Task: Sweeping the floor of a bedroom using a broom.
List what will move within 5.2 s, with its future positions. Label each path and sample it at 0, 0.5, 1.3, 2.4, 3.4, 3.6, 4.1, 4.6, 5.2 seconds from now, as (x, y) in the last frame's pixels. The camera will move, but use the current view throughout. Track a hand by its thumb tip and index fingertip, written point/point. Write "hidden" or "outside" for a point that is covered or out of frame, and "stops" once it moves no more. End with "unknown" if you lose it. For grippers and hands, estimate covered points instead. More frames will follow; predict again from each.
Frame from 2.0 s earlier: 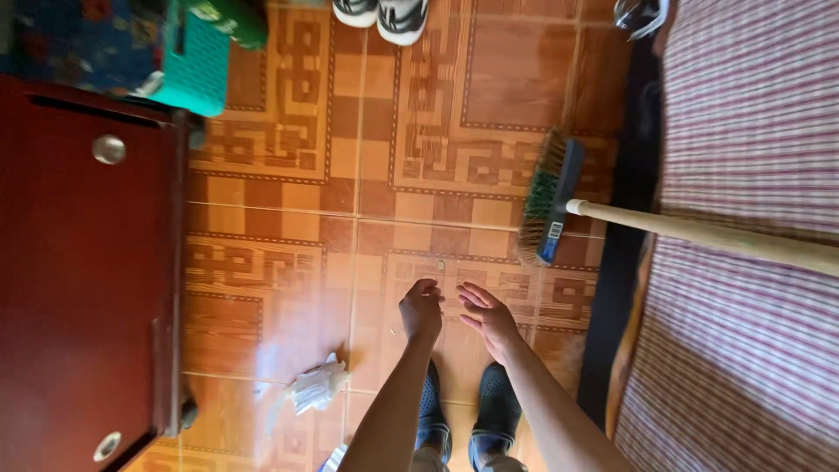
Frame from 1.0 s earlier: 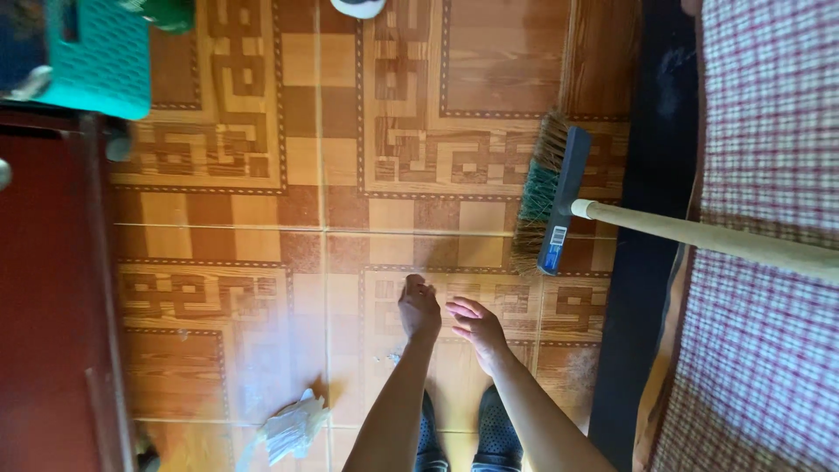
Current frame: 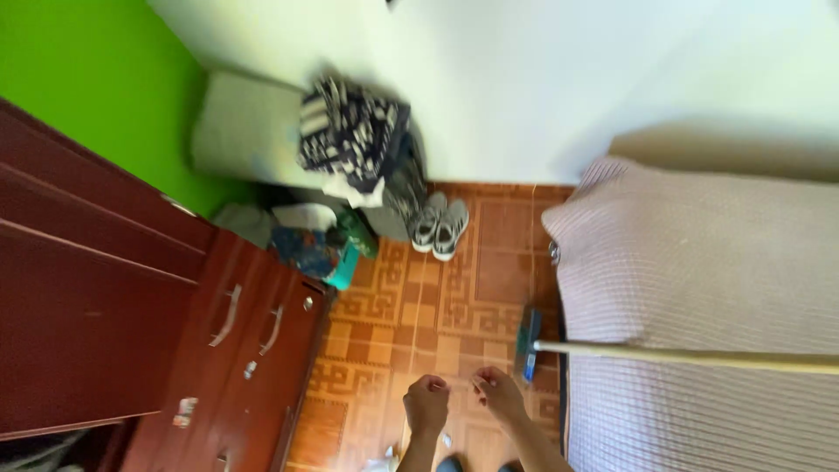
left hand: (447, 385)/(442, 383) (455, 399)/(458, 386) outside unknown
right hand: (473, 378)/(473, 380) (491, 392)/(488, 388) outside unknown

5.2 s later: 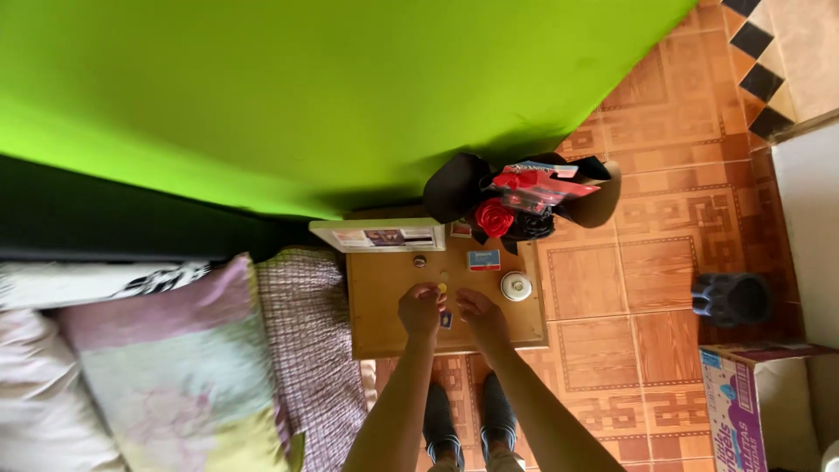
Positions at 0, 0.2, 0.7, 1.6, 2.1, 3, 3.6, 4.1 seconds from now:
small gold coin: (442, 287) (454, 285) (418, 284) hidden hidden hidden hidden hidden
left hand: (437, 289)/(438, 285) (449, 287)/(449, 287) (395, 320)/(393, 321) outside outside outside outside unknown
right hand: (463, 312)/(459, 291) (469, 307)/(464, 298) (438, 330)/(433, 323) (239, 336)/(229, 332) outside outside outside outside

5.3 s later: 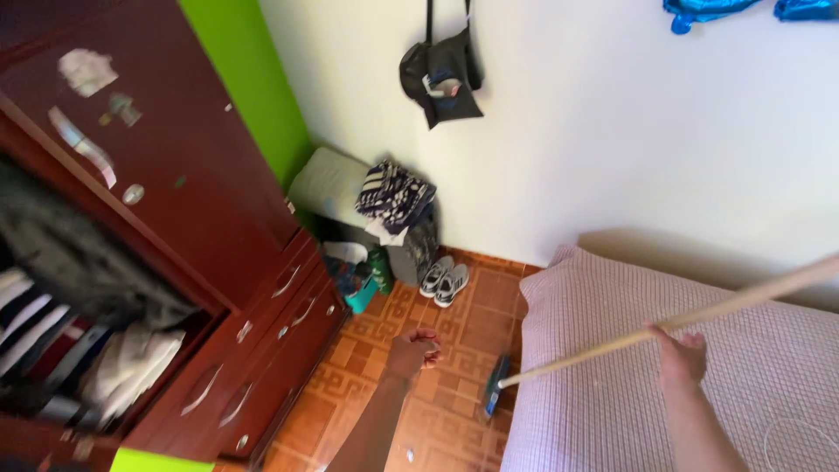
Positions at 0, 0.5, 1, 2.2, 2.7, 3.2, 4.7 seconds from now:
broom with wooden handle and blue head: (649, 336) (525, 265) (442, 151) (542, 92) (543, 129) (515, 100) (488, 152)
left hand: (434, 342)/(434, 335) (501, 229)/(490, 210) (466, 127)/(466, 138) (562, 81)/(544, 105) (559, 120)/(546, 131) (531, 100)/(515, 119) (508, 163)/(496, 181)
right hand: (652, 325)/(696, 332) (513, 281)/(511, 284) (449, 236)/(450, 232) (553, 186)/(555, 193) (552, 213)/(552, 217) (496, 190)/(503, 182) (509, 206)/(496, 205)

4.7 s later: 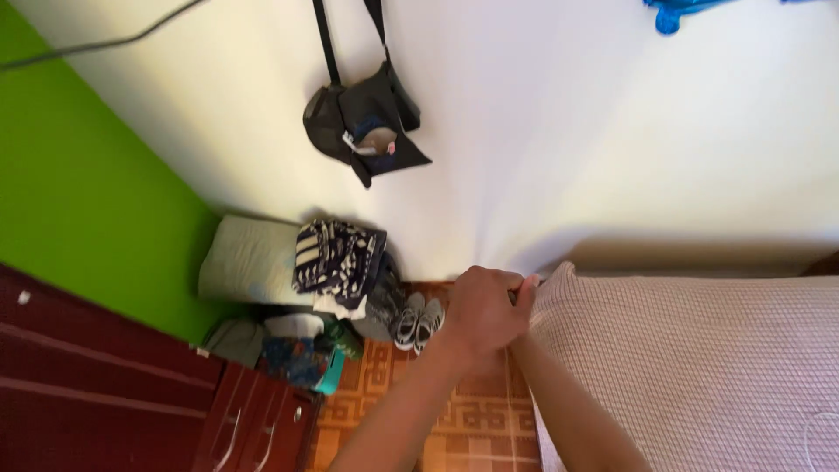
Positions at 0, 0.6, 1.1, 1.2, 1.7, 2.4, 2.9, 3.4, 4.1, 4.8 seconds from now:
broom with wooden handle and blue head: (513, 298) (510, 325) (508, 335) (498, 340) (508, 404) outside outside outside (533, 353) (485, 265)
left hand: (534, 281)/(518, 304) (535, 320)/(518, 351) (540, 324)/(523, 365) (530, 333)/(517, 371) (518, 428)/outside outside outside outside (575, 378)/(544, 407) (564, 227)/(551, 256)
right hand: (513, 280)/(497, 287) (465, 338)/(469, 331) (499, 321)/(491, 330) (493, 323)/(487, 334) (481, 388)/(463, 382) (478, 458)/(464, 467) outside outside (513, 328)/(495, 327) (524, 253)/(520, 257)

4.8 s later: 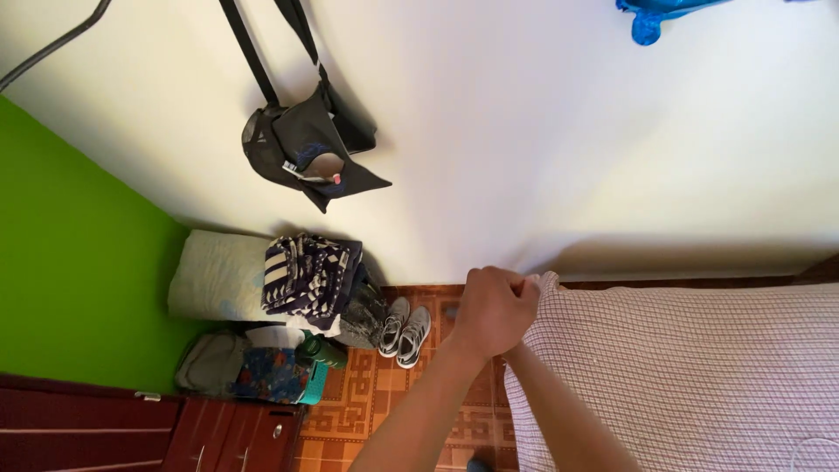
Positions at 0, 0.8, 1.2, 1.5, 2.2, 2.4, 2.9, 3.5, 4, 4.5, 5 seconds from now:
broom with wooden handle and blue head: (452, 312) (467, 332) (474, 343) (542, 301) (705, 198) (713, 195) hidden hidden hidden hidden hidden
left hand: (533, 283)/(519, 317) (511, 272)/(498, 308) (516, 254)/(496, 299) (545, 208)/(521, 257) (700, 114)/(675, 148) (703, 129)/(679, 160) (618, 123)/(590, 158) (514, 131)/(488, 170) (484, 158)/(462, 199) (467, 182)/(438, 221) (474, 237)/(454, 275)
right hand: (502, 289)/(497, 294) (457, 314)/(461, 294) (452, 310)/(456, 309) (475, 256)/(471, 251) (641, 213)/(644, 214) (649, 213)/(651, 217) (591, 173)/(575, 183) (470, 204)/(475, 192) (432, 224)/(427, 222) (424, 247)/(433, 230) (436, 277)/(430, 270)

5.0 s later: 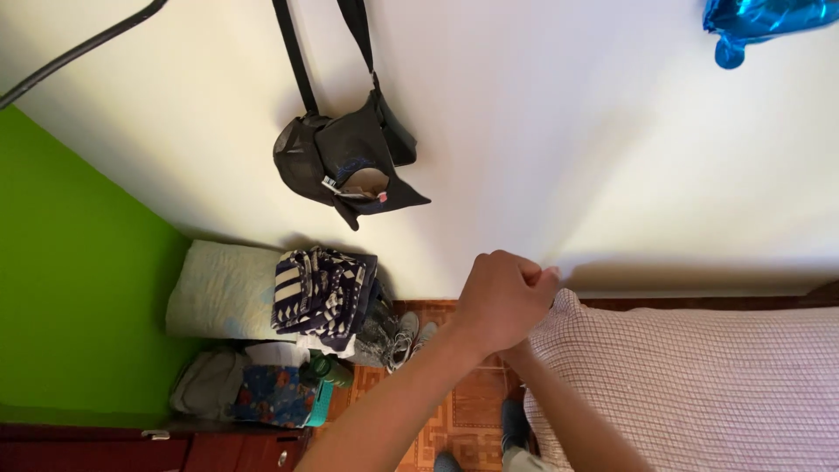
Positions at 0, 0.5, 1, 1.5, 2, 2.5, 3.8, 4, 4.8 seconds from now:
broom with wooden handle and blue head: hidden hidden (536, 328) (546, 403) outside outside outside outside outside
left hand: (552, 273)/(529, 316) (536, 270)/(519, 309) (590, 329)/(563, 357) (615, 442)/outside outside outside outside outside outside
right hand: (476, 304)/(468, 294) (487, 286)/(474, 283) (539, 307)/(533, 325) (507, 411)/(497, 406) (503, 467)/(496, 449) outside outside outside outside

